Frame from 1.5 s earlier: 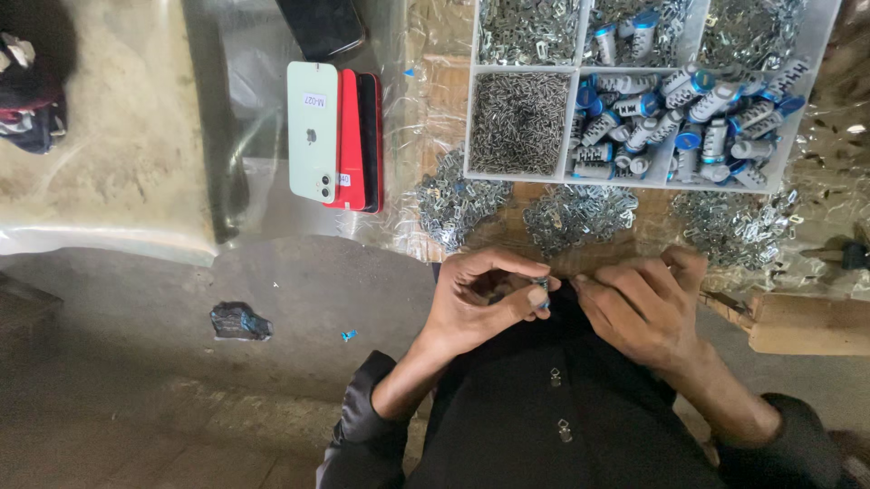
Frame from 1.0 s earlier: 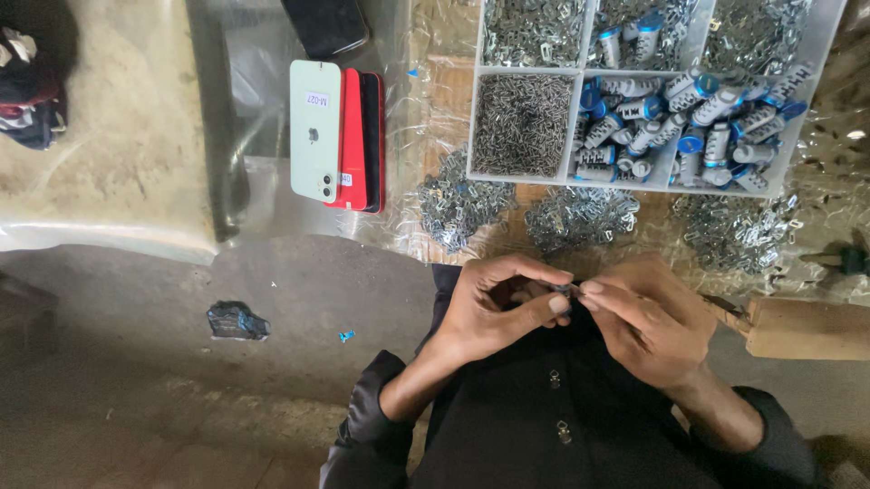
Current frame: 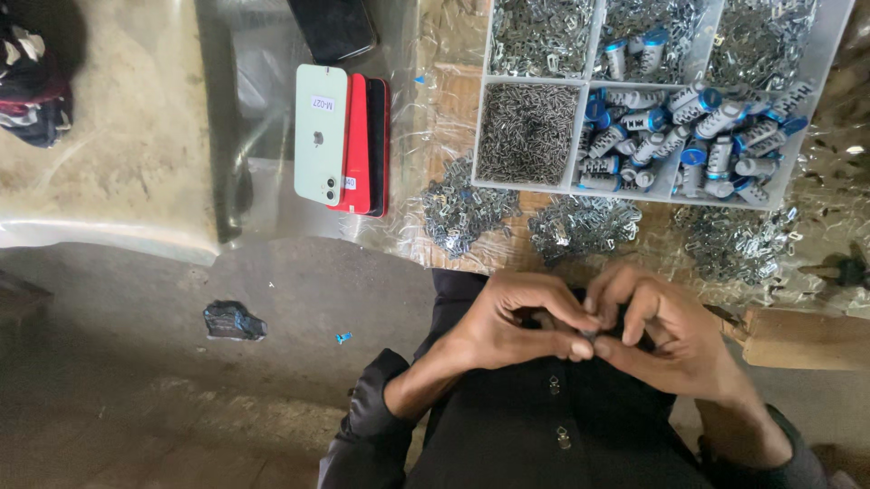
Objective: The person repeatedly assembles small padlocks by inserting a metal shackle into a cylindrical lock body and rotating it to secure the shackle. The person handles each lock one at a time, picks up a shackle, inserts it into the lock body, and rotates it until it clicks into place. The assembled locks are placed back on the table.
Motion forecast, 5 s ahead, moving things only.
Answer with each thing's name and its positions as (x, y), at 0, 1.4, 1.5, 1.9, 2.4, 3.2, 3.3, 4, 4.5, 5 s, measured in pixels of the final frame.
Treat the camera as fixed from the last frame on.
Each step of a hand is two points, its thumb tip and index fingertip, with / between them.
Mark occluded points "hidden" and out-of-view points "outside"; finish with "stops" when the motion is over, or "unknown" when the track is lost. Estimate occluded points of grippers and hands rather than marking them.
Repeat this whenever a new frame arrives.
grey lock cylinder with blue cap: (589, 340) (573, 301) (573, 302) (547, 297) (490, 286) (532, 289) (532, 291) (538, 290) (537, 289) (519, 303)
left hand: (581, 346)/(588, 326) (561, 306)/(570, 285) (566, 308)/(573, 286) (535, 304)/(539, 286) (479, 277)/(483, 262) (528, 299)/(534, 277) (532, 302)/(535, 279) (527, 292)/(538, 268) (528, 291)/(538, 264) (515, 319)/(522, 291)
right hand: (598, 344)/(623, 333) (582, 299)/(591, 303) (574, 297)/(599, 307) (553, 304)/(555, 293) (512, 292)/(513, 260) (546, 293)/(551, 278) (550, 298)/(552, 285) (546, 298)/(548, 292) (544, 296)/(546, 288) (541, 306)/(561, 255)

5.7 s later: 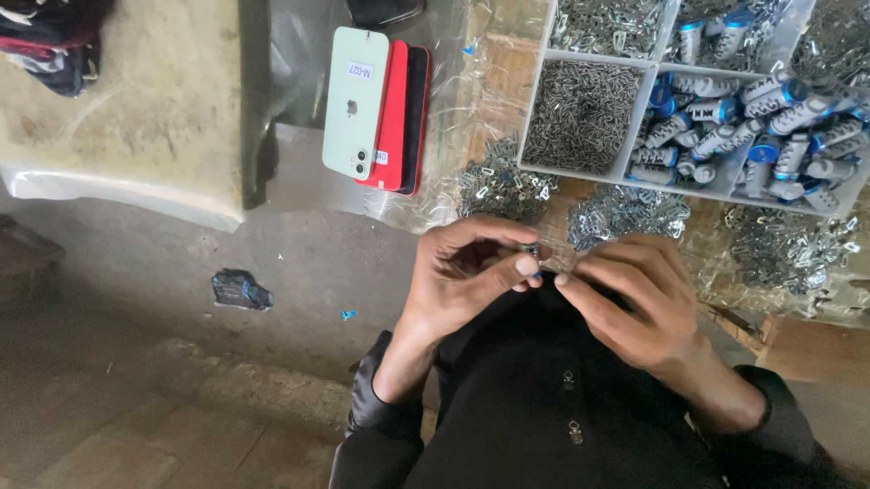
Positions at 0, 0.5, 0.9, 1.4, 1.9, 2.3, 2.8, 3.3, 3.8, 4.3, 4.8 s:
grey lock cylinder with blue cap: (533, 264) (580, 278) (610, 304) (622, 292) (624, 309) (617, 298) (667, 317) hidden hidden hidden hidden
key with black head: outside outside outside outside (750, 317) (638, 293) (710, 333) hidden hidden hidden hidden
left hand: (527, 265)/(530, 234) (572, 278)/(583, 252) (606, 302)/(615, 279) (623, 309)/(604, 285) (635, 327)/(631, 289) (630, 313)/(618, 280) (619, 315)/(605, 274) (625, 219)/(631, 199) (693, 143)/(663, 128) (525, 147)/(498, 126) (492, 160)/(476, 110)
right hand: (557, 287)/(561, 279) (585, 278)/(629, 294) (692, 325)/(692, 303) outside (740, 321)/(744, 293) (644, 283)/(641, 273) (794, 355)/(701, 341) outside outside (558, 222)/(618, 173) (626, 118)/(645, 125)

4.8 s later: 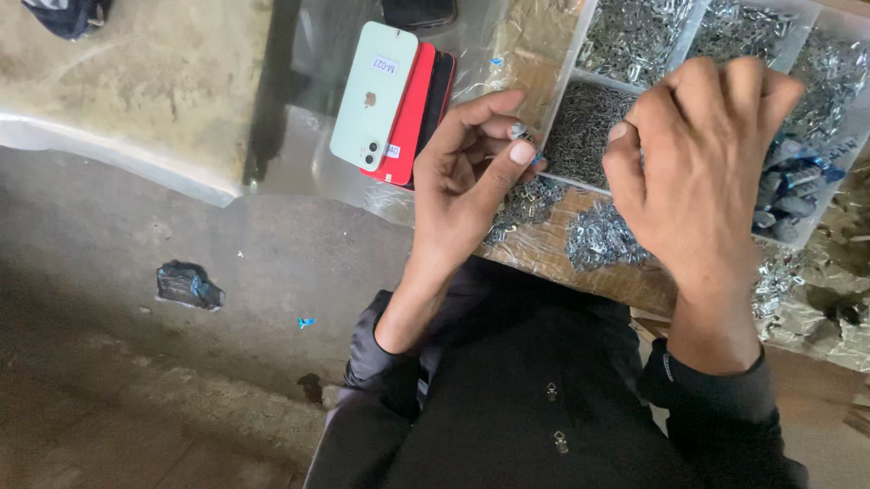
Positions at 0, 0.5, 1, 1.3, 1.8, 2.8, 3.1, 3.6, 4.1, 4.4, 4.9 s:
grey lock cylinder with blue cap: (527, 145) (586, 159) (611, 173) (611, 178) (577, 165) (594, 170) (595, 170) (591, 173) (556, 152) (567, 156) (597, 166)
left hand: (524, 154)/(514, 106) (574, 172)/(576, 139) (596, 182)/(601, 153) (596, 186)/(597, 157) (563, 172)/(565, 141) (585, 177)/(589, 145) (585, 178)/(586, 154) (579, 178)/(584, 147) (545, 155)/(544, 130) (557, 162)/(557, 128) (584, 171)/(586, 143)
right hand: (639, 137)/(654, 146) (615, 159)/(652, 151) (637, 152)/(638, 163) (630, 151)/(637, 173) (593, 141)/(620, 125) (611, 163)/(625, 164) (608, 169)/(626, 165) (612, 171)/(625, 172) (610, 145)/(643, 139) (621, 121)/(646, 136) (620, 158)/(630, 157)

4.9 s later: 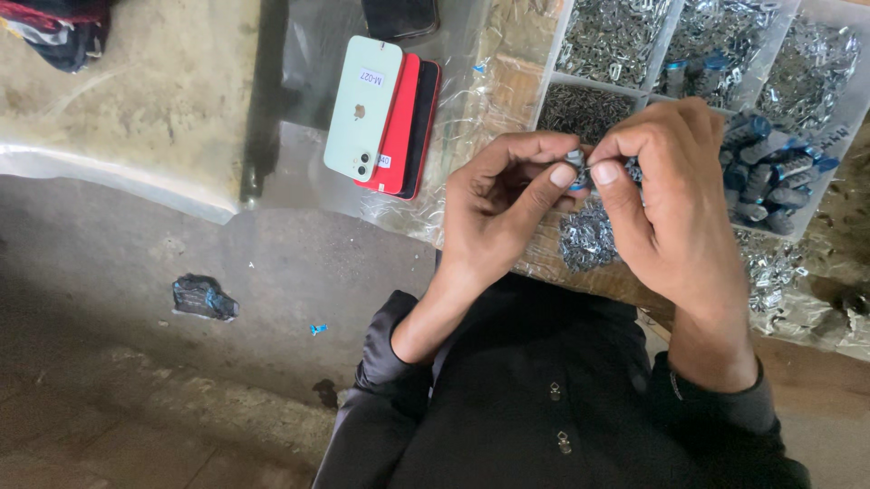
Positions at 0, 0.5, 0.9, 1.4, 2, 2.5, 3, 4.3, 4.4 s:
grey lock cylinder with blue cap: (576, 170) (575, 173) (576, 174) (559, 170) (570, 166) (579, 168) (582, 173) (588, 276) (603, 289)
key with black head: (856, 297) (856, 297) (856, 297) (856, 297) (856, 297) (856, 297) (856, 297) outside (869, 312)
left hand: (563, 175)/(565, 147) (563, 176)/(567, 149) (563, 178)/(566, 151) (544, 172)/(548, 146) (558, 170)/(559, 148) (566, 176)/(567, 150) (569, 180)/(572, 155) (580, 274)/(572, 250) (595, 286)/(589, 264)
right hand: (597, 162)/(608, 160) (588, 175)/(606, 170) (590, 171)/(609, 171) (604, 121)/(626, 131) (597, 147)/(609, 152) (605, 153)/(611, 158) (617, 157)/(625, 165) (868, 299)/(869, 298) (845, 304)/(855, 302)

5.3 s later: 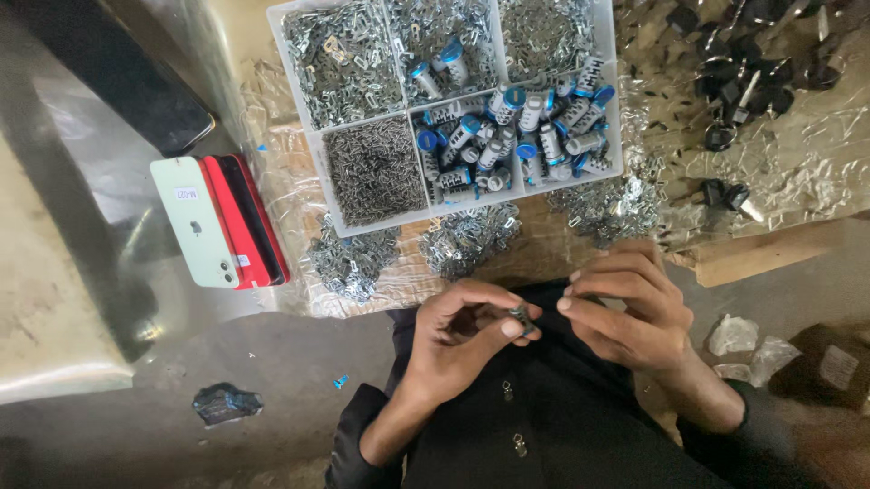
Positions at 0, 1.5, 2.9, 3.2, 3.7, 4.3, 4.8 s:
grey lock cylinder with blue cap: (521, 321) (519, 311) (519, 322) (514, 321) (324, 324) (390, 338) (408, 365)
left hand: (514, 325)/(511, 300) (514, 317)/(515, 292) (516, 325)/(520, 302) (514, 327)/(513, 304) (314, 328)/(309, 313) (382, 341)/(382, 317) (403, 373)/(405, 354)
right hand: (567, 298)/(568, 302) (552, 304)/(553, 303) (532, 313)/(538, 316) (512, 321)/(526, 325) (407, 328)/(389, 280) (404, 330)/(397, 325) (438, 349)/(442, 324)

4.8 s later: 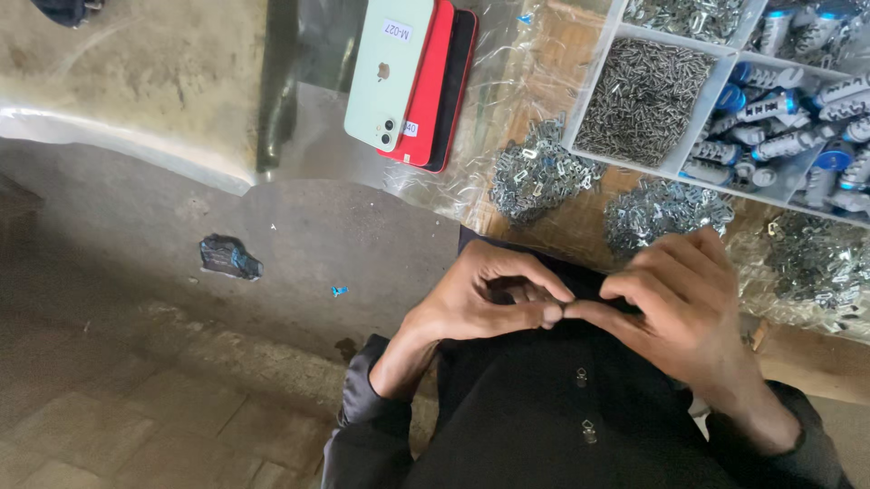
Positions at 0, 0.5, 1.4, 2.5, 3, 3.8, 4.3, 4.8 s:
grey lock cylinder with blue cap: (559, 310) (548, 272) (547, 263) (616, 278) (638, 286) (697, 307) (691, 318) hidden
key with black head: outside outside outside outside outside (709, 312) (721, 321) hidden
left hand: (551, 314)/(560, 298) (540, 272)/(546, 250) (541, 260)/(544, 238) (604, 281)/(617, 252) (634, 289)/(640, 262) (695, 323)/(703, 288) (678, 334)/(693, 307) (677, 252)/(674, 241)
right hand: (579, 310)/(604, 289) (584, 279)/(589, 280) (574, 267)/(610, 208) (622, 278)/(681, 295) (799, 289)/(811, 261) (703, 309)/(701, 287) (728, 363)/(696, 308) outside

